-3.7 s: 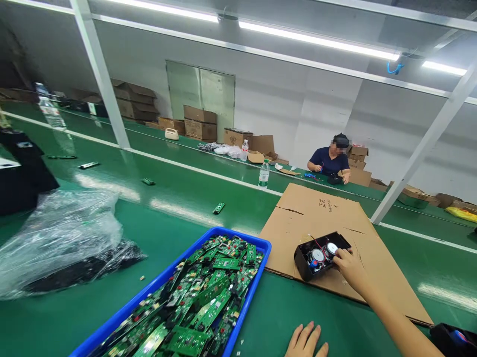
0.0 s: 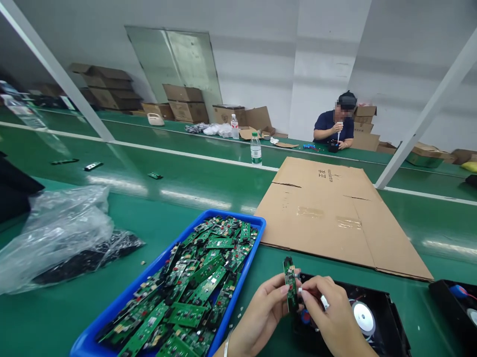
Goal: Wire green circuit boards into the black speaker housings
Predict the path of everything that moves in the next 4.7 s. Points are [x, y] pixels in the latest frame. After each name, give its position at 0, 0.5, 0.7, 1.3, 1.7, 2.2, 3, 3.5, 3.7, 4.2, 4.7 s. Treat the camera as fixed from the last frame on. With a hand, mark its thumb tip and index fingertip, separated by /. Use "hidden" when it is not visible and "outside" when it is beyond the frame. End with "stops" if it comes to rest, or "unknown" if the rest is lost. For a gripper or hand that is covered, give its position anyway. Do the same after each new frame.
black speaker housing: [349, 319] [349, 319] [349, 319] [349, 319] [349, 319] [349, 319] [335, 293] [335, 293] stops
green circuit board: [291, 285] [285, 279] [295, 278] [297, 283] [299, 284] [302, 287] [288, 281] [298, 285] [301, 289] [321, 278] [327, 276]
left hand: [293, 284]/[299, 276] [296, 291]/[286, 279] [291, 289]/[290, 279] [287, 289]/[289, 273] [291, 301]/[289, 273] [298, 309]/[295, 280] [281, 284]/[284, 271] [292, 289]/[294, 274] [297, 293]/[295, 277] [318, 287]/[311, 272] [319, 284]/[316, 267]
right hand: [304, 290]/[299, 299] [302, 287]/[297, 297] [304, 288]/[299, 299] [304, 288]/[298, 300] [306, 293]/[297, 303] [307, 294]/[302, 312] [310, 313]/[307, 267] [317, 299]/[303, 295] [316, 293]/[313, 299] [330, 282]/[328, 283] [324, 287]/[325, 297]

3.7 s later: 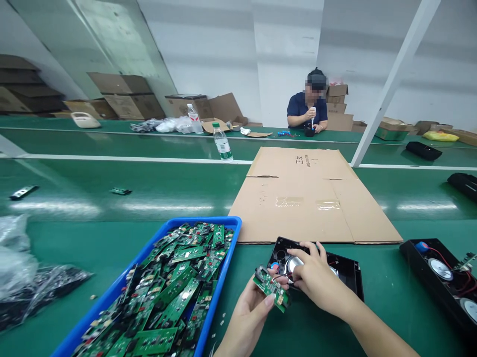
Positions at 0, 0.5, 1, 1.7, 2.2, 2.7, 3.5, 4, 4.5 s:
green circuit board: [271, 289] [289, 269] [294, 265] [292, 272] [289, 275] [286, 276] [291, 273] [288, 273] [288, 270]
left hand: [274, 289]/[274, 271] [297, 275]/[291, 262] [299, 272]/[296, 255] [298, 275]/[299, 261] [295, 276]/[297, 265] [295, 277]/[296, 265] [295, 277]/[295, 263] [293, 273]/[293, 259] [293, 273]/[294, 261]
right hand: [300, 279]/[297, 285] [312, 266]/[310, 267] [307, 271]/[308, 282] [306, 270]/[308, 283] [301, 274]/[298, 261] [299, 273]/[299, 268] [335, 270]/[329, 273] [308, 259]/[298, 254] [307, 264]/[304, 272]

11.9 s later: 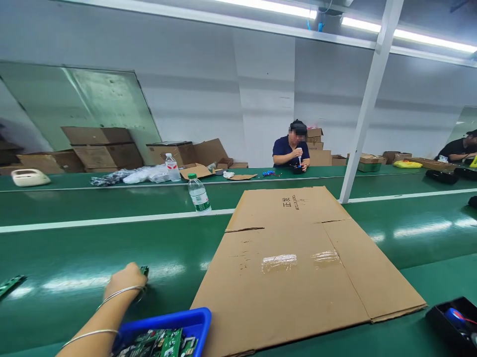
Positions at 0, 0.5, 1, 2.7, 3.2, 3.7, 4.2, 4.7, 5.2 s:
green circuit board: [142, 278] outside outside hidden hidden outside outside outside outside
left hand: [160, 262]/[156, 265] outside unknown

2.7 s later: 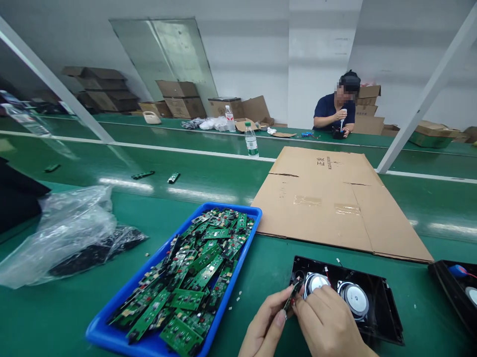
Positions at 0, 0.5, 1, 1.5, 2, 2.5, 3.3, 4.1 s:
green circuit board: hidden hidden [320, 305] [318, 291] [323, 288] [324, 291] [318, 286] [327, 295]
right hand: [299, 306]/[295, 319] [330, 277]/[322, 273] [337, 291]/[331, 299] [333, 292]/[330, 305] [334, 287]/[330, 301] [332, 286]/[329, 286] [338, 281]/[333, 285] [339, 285]/[339, 303]

